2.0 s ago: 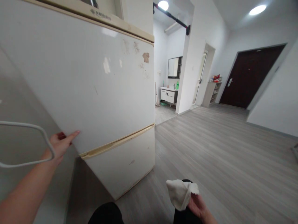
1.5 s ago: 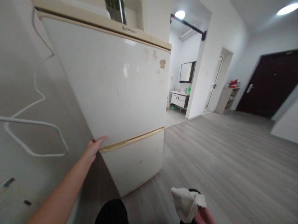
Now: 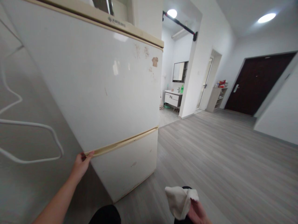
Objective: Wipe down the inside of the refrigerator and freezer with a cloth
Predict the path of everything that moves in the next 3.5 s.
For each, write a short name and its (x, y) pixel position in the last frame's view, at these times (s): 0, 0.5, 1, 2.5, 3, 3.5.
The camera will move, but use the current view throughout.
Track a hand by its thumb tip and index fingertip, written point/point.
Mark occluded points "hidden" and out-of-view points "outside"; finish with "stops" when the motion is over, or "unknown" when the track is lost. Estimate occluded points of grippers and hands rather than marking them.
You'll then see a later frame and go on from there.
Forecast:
large white refrigerator door: (102, 81) (102, 81) (102, 81) (102, 81) (107, 82) (110, 88)
left hand: (95, 153)/(88, 154) (95, 153)/(88, 154) (95, 153)/(88, 153) (93, 146)/(88, 146) (87, 138)/(83, 138) (77, 111)/(66, 112)

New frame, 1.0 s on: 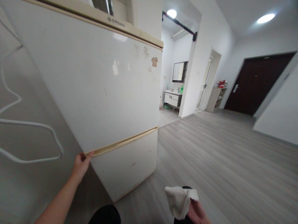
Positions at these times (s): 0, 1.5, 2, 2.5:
large white refrigerator door: (102, 82) (102, 82) (106, 82) (109, 88)
left hand: (94, 153)/(87, 153) (93, 146)/(87, 146) (87, 138)/(82, 138) (77, 111)/(65, 112)

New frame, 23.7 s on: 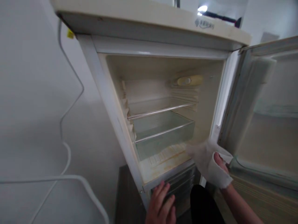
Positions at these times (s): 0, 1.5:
white cloth: (210, 162) (185, 159)
left hand: (170, 205)/(173, 199) (141, 175)/(132, 173)
right hand: (206, 152)/(201, 149) (181, 168)/(181, 164)

